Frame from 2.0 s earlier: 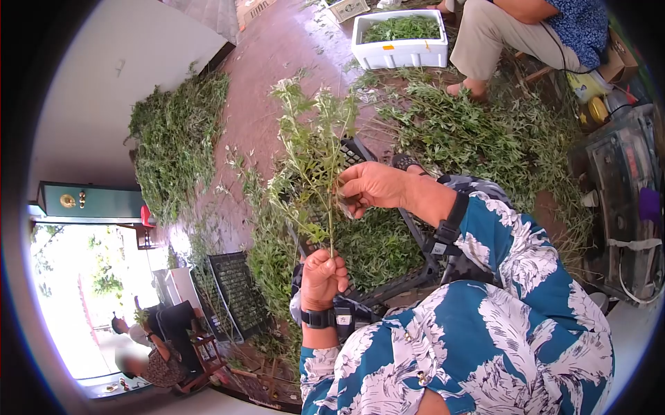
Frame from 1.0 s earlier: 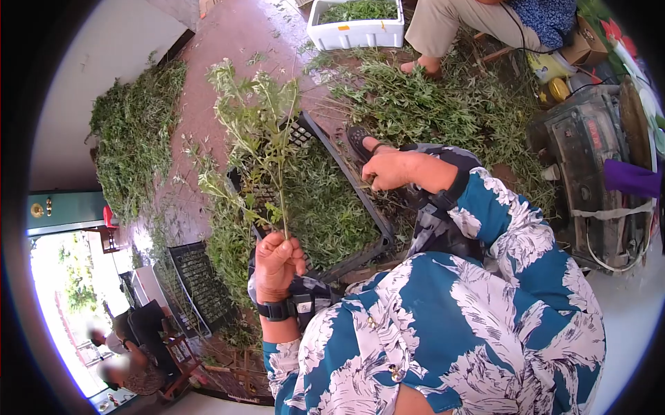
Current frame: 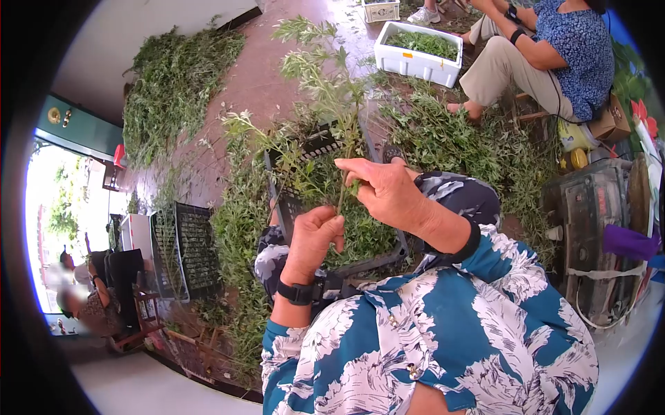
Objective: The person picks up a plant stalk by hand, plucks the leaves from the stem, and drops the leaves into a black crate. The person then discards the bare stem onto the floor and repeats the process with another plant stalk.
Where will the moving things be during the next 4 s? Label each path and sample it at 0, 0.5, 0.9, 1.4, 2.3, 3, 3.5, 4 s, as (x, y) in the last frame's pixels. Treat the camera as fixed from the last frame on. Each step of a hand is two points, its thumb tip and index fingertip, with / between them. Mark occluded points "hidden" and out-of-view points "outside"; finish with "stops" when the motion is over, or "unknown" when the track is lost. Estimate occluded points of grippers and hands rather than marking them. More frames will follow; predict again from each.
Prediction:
leafy branched plant stalk: (338, 130) (327, 125) (292, 140) (299, 143) (303, 150) (314, 138) (315, 137) (307, 143)
left hand: (341, 218)/(342, 221) (337, 216)/(340, 221) (318, 225)/(321, 232) (320, 236)/(320, 244) (316, 233)/(317, 240) (325, 238)/(329, 237) (325, 242)/(327, 248) (324, 236)/(323, 238)
right hand: (364, 188)/(344, 160) (361, 175)/(340, 151) (358, 195)/(333, 177) (312, 201)/(283, 173) (345, 219)/(322, 212) (317, 191)/(293, 153) (319, 166)/(299, 134) (311, 206)/(302, 176)

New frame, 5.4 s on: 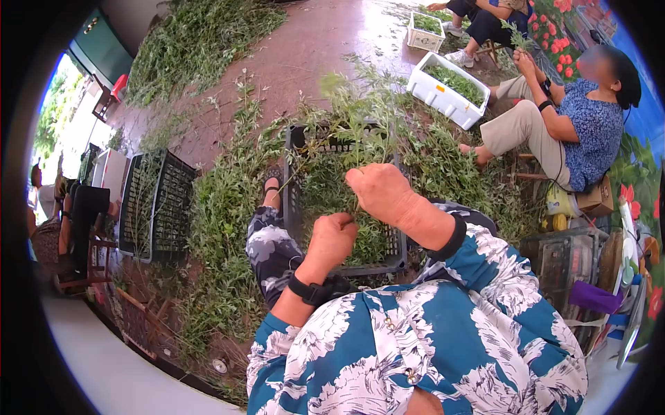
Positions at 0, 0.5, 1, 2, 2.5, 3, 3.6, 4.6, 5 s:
leafy branched plant stalk: (364, 137) (360, 148) (340, 139) (341, 143) (361, 142) (380, 141) (400, 182) (386, 203) (378, 216)
left hand: (354, 224)/(353, 227) (351, 226)/(351, 230) (343, 217)/(342, 224) (343, 218)/(342, 227) (355, 222)/(354, 219) (364, 234)/(362, 223) (367, 250)/(361, 256) (358, 255)/(351, 251) (367, 239)/(369, 240)
right hand: (361, 187)/(361, 185) (376, 136)/(374, 131) (381, 203)/(368, 187) (409, 177)/(398, 159) (429, 244)/(412, 238) (398, 179)/(390, 144) (380, 182)/(359, 144) (363, 191)/(351, 162) (349, 202)/(339, 176)

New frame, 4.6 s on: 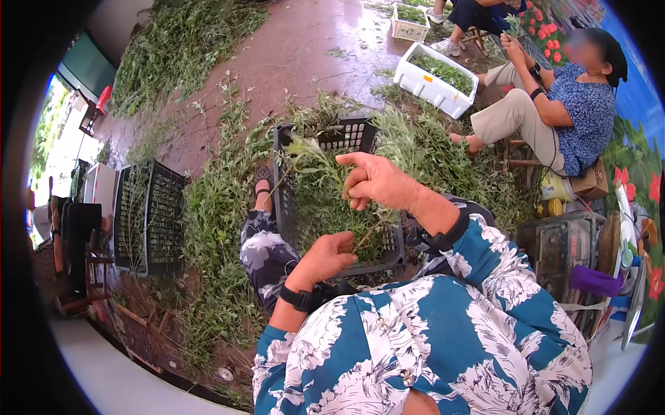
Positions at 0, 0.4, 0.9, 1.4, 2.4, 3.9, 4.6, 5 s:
leafy branched plant stalk: (379, 202) (371, 216) (362, 207) (351, 192) (342, 192) stops
left hand: (353, 257)/(346, 254) (362, 240)/(364, 241) (344, 222)/(353, 212) (337, 214)/(346, 205) (323, 207)/(328, 200) (322, 206)/(328, 204) (318, 209)/(326, 211) (319, 206)/(326, 212)
right hand: (354, 192)/(340, 162) (340, 204)/(329, 177) (352, 190)/(338, 166) (341, 169)/(336, 141) (333, 173)/(323, 144) (354, 162)/(339, 140) (326, 158)/(315, 144) (331, 161)/(318, 144)

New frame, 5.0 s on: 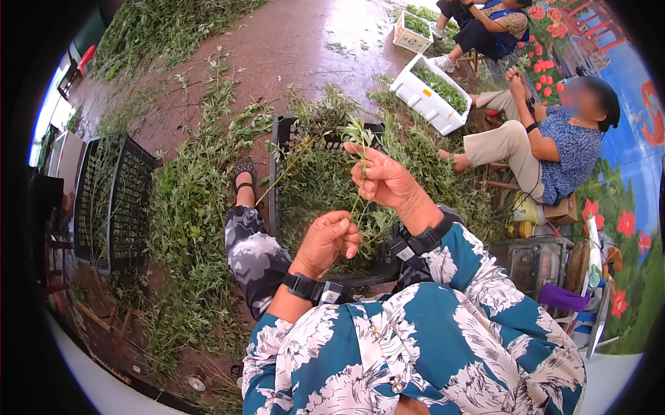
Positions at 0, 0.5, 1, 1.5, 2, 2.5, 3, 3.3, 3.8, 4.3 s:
right hand: (369, 171)/(348, 147) (359, 177)/(349, 155) (367, 173)/(356, 150) (368, 172)/(359, 145) (358, 164)/(356, 144) (362, 158)/(358, 138) (370, 162)/(366, 131) (381, 154)/(375, 129) (371, 159)/(356, 130) (374, 154)/(363, 129)

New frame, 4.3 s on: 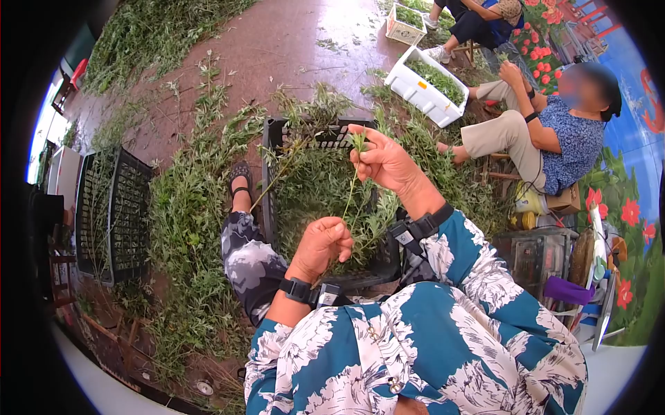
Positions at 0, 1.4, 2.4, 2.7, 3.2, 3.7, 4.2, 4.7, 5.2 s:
leafy branched plant stalk: (369, 203) (371, 206) (384, 191) (396, 181) (367, 163) (371, 148) (380, 150) (370, 153) (381, 150)
left hand: (341, 222)/(344, 234) (335, 218)/(339, 221) (336, 216)/(344, 212) (368, 243)/(359, 226) (368, 226)/(371, 220) (368, 220)/(369, 218) (368, 220)/(367, 216) (363, 217)/(367, 217) (367, 223)/(367, 220)
right hand: (364, 155)/(352, 129) (378, 160)/(372, 139) (405, 178)/(416, 162) (413, 155)/(427, 136) (416, 148)/(425, 123) (387, 188)/(387, 147) (387, 194)/(377, 160) (377, 216)/(358, 190) (388, 188)/(389, 153)

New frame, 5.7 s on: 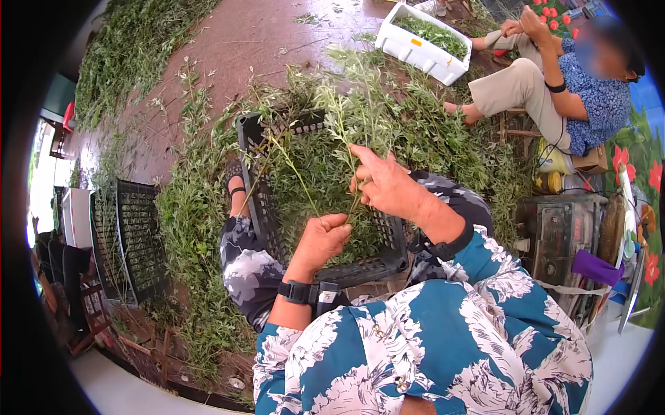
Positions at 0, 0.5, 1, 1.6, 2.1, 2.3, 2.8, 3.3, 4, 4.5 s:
leafy branched plant stalk: (355, 137) (353, 136) (350, 141) (345, 138) (325, 130) (328, 127) (326, 129) (320, 137) (321, 131) (310, 136)
left hand: (350, 227)/(353, 221) (347, 225)/(348, 216) (349, 225)/(351, 218) (348, 225)/(348, 231) (344, 224)/(344, 215) (340, 223)/(341, 214) (330, 229)/(335, 220) (331, 228)/(336, 224) (324, 223)/(320, 197) (310, 207)/(305, 194)
right hand: (366, 186)/(352, 148) (372, 201)/(350, 166) (360, 191)/(357, 174) (361, 192)/(367, 190) (355, 204)/(359, 203) (357, 206)/(352, 203) (370, 216)/(353, 215) (357, 200)/(342, 179) (342, 206)/(332, 194) (331, 213)/(324, 205)

